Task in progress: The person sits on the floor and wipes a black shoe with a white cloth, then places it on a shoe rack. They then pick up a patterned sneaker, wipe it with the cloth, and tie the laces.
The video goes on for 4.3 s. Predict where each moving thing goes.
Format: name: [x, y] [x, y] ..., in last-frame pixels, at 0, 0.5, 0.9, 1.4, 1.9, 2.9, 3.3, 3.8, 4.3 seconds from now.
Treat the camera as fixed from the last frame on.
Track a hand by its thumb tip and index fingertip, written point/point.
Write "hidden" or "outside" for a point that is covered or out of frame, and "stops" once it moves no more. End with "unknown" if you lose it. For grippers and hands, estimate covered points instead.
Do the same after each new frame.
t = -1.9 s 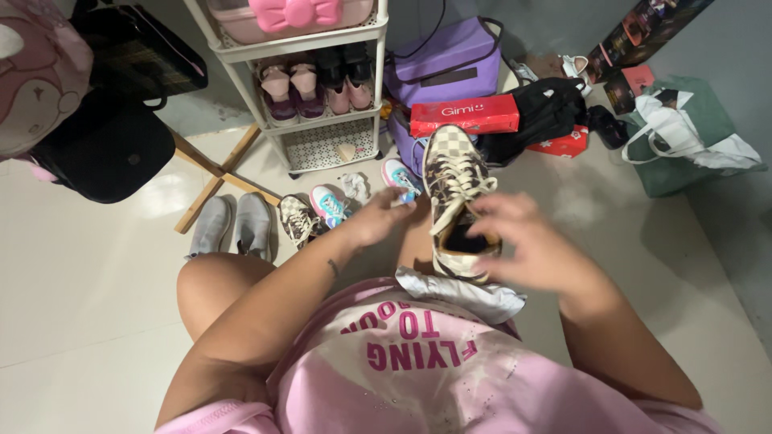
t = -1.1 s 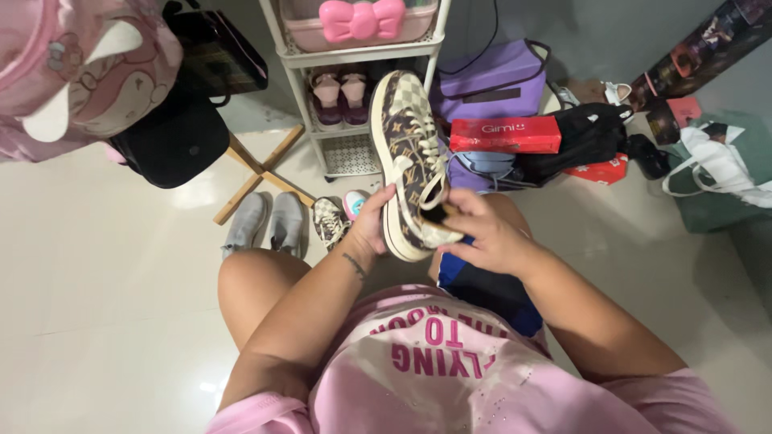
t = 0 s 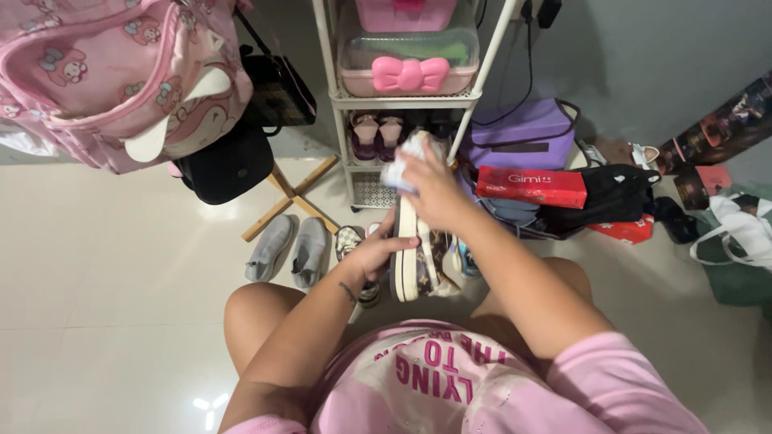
brown and cream patterned sneaker: [420, 241] [415, 235] [397, 207] [403, 242] [412, 233] [376, 152] [379, 179] [386, 182] [391, 193]
white and blue cloth: [410, 163] [428, 120] [430, 167] [415, 149] [436, 128] [421, 217] [480, 197] [465, 159] [451, 176]
left hand: [416, 243]/[398, 208] [397, 259]/[412, 229] [377, 236]/[407, 217] [388, 242]/[398, 203] [397, 245]/[405, 201] [348, 165]/[386, 164] [338, 170]/[390, 167] [359, 175]/[400, 170] [358, 182]/[403, 177]
right hand: [406, 190]/[404, 171] [422, 162]/[415, 135] [430, 177]/[427, 158] [405, 201]/[384, 179] [415, 168]/[405, 143] [407, 264]/[402, 251] [501, 179]/[495, 172] [456, 172]/[460, 144] [460, 179]/[464, 153]

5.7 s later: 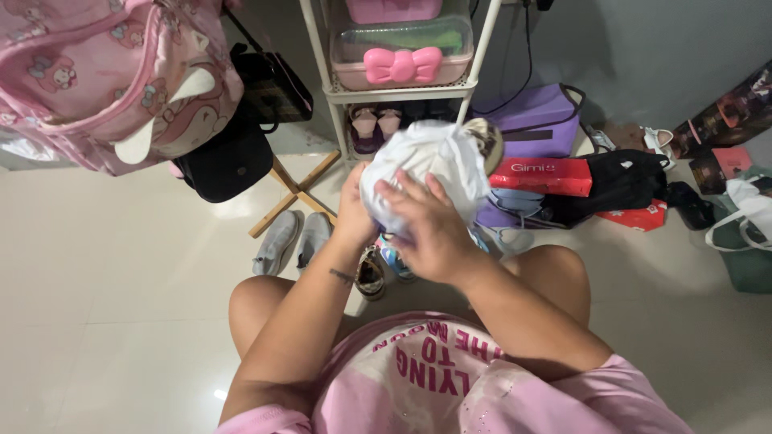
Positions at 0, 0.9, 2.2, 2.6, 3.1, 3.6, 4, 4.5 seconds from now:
brown and cream patterned sneaker: [464, 151] [435, 170] [443, 186] [468, 183] [461, 200] [418, 245] [415, 246] [417, 237]
white and blue cloth: [425, 175] [492, 154] [487, 122] [512, 153] [512, 128] [434, 151] [436, 144] [441, 147]
left hand: [391, 179]/[387, 173] [388, 211]/[365, 212] [424, 247]/[401, 237] [438, 270]/[417, 265] [439, 239]/[408, 160] [429, 232]/[404, 198] [422, 227]/[394, 191] [417, 227]/[394, 191]
right hand: [418, 220]/[419, 186] [528, 102]/[522, 102] [479, 144]/[469, 123] [528, 125]/[496, 125] [533, 131]/[511, 117] [414, 218]/[405, 188] [415, 200]/[396, 175] [427, 197]/[410, 170]

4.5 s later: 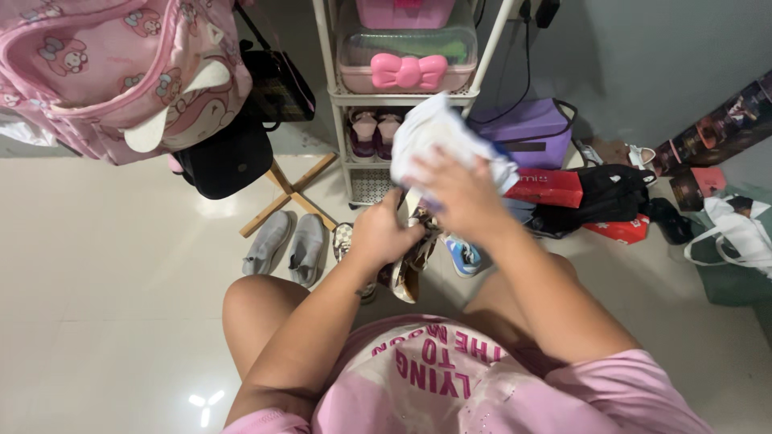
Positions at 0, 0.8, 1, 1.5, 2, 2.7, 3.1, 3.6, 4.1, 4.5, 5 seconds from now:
brown and cream patterned sneaker: [419, 239] [413, 208] [408, 237] [405, 212] [402, 228] [397, 224] [387, 210] [372, 195] [400, 205] [378, 181] [363, 169]
white and blue cloth: [446, 151] [434, 148] [449, 144] [445, 164] [384, 143] [380, 128] [410, 168] [412, 194] [401, 154] [453, 186] [413, 197]
left hand: [420, 229]/[397, 192] [423, 202]/[393, 165] [422, 201]/[403, 166] [391, 180]/[373, 154] [379, 179]/[377, 155] [375, 167]/[373, 146] [353, 155]/[360, 145] [325, 138]/[337, 141] [367, 147]/[362, 140] [326, 139]/[326, 139] [317, 143]/[322, 143]
right hand: [430, 199]/[414, 172] [438, 175]/[435, 148] [405, 198]/[397, 171] [477, 144]/[451, 125] [412, 189]/[396, 153] [408, 176]/[395, 141] [425, 206]/[412, 178] [435, 212]/[418, 185] [410, 182]/[392, 149] [457, 189]/[444, 179] [420, 236]/[421, 231]

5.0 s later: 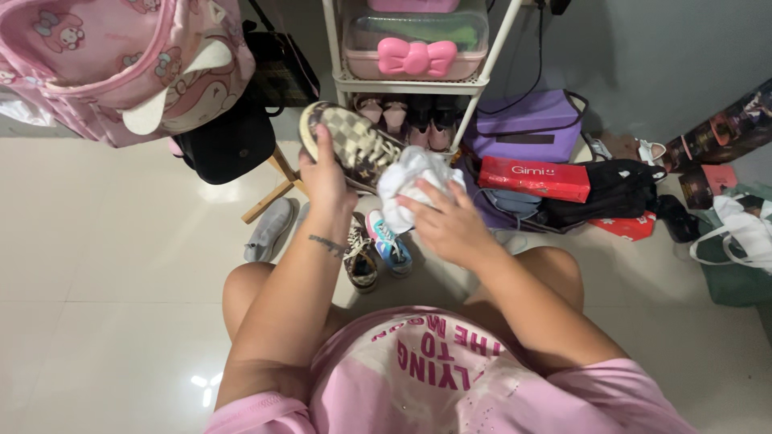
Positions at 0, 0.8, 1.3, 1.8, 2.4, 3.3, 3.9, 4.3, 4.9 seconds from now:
brown and cream patterned sneaker: [365, 157] [414, 207] [374, 170] [411, 144] [414, 201] [425, 192] [416, 162] [415, 167] [428, 155]
white and blue cloth: [416, 187] [412, 130] [445, 217] [450, 225] [447, 157] [444, 145] [453, 169] [449, 131] [406, 241]
left hand: [319, 128]/[324, 129] [359, 136]/[383, 138] [304, 116]/[343, 107] [440, 221]/[428, 178] [412, 172]/[422, 161] [427, 168]/[435, 161] [398, 152]/[409, 142] [398, 153]/[410, 145] [438, 215]/[416, 197]
right hand: [421, 228]/[422, 223] [418, 152]/[413, 134] [441, 216]/[436, 181] [448, 178]/[450, 168] [427, 204]/[431, 160] [443, 135]/[450, 121] [427, 209]/[426, 182] [458, 119]/[457, 106] [462, 156]/[421, 153]

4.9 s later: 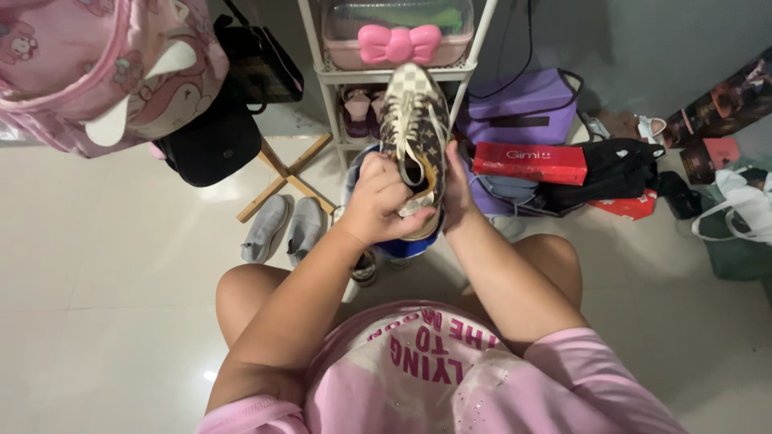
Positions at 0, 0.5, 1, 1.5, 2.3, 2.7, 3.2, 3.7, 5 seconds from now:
brown and cream patterned sneaker: [415, 147] [423, 139] [393, 176] [369, 169] [391, 185] [398, 211] [387, 197] [402, 162] [362, 138]
white and blue cloth: [398, 235] [445, 205] [465, 110] [402, 199] [411, 136] [401, 119] [412, 111] [433, 104] [443, 203]
left hand: [425, 207]/[403, 190] [372, 160]/[382, 135] [376, 169]/[373, 146] [346, 148]/[369, 143] [373, 157]/[368, 137] [406, 174]/[382, 134] [408, 169]/[381, 132] [415, 178]/[384, 140] [329, 108]/[337, 116]
right hand: [451, 146]/[410, 144] [434, 169]/[427, 141] [455, 131]/[463, 100] [402, 235]/[396, 189] [411, 178]/[410, 133] [408, 166]/[388, 119] [405, 163]/[384, 118] [415, 151]/[404, 102] [446, 190]/[423, 180]

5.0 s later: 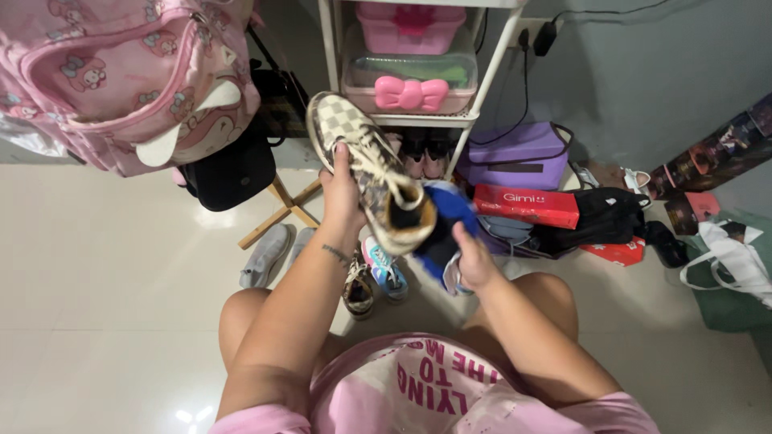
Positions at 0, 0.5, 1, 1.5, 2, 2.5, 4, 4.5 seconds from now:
brown and cream patterned sneaker: [372, 172] [387, 157] [392, 151] [379, 155] [373, 187] [361, 188] [406, 242] [403, 232]
white and blue cloth: [446, 235] [451, 247] [412, 187] [408, 208] [461, 191] [445, 216] [419, 277] [414, 258]
left hand: [344, 144]/[348, 151] [373, 166]/[374, 147] [388, 171]/[378, 161] [349, 160]/[388, 159] [327, 181]/[374, 175] [318, 178]/[365, 167] [361, 266]/[346, 260] [358, 282]/[349, 273]
right hand: [449, 223]/[427, 213] [468, 208]/[461, 198] [406, 228]/[415, 170] [401, 257]/[385, 212] [432, 233]/[436, 202] [445, 221]/[448, 202] [416, 267]/[417, 258] [414, 244]/[414, 236]

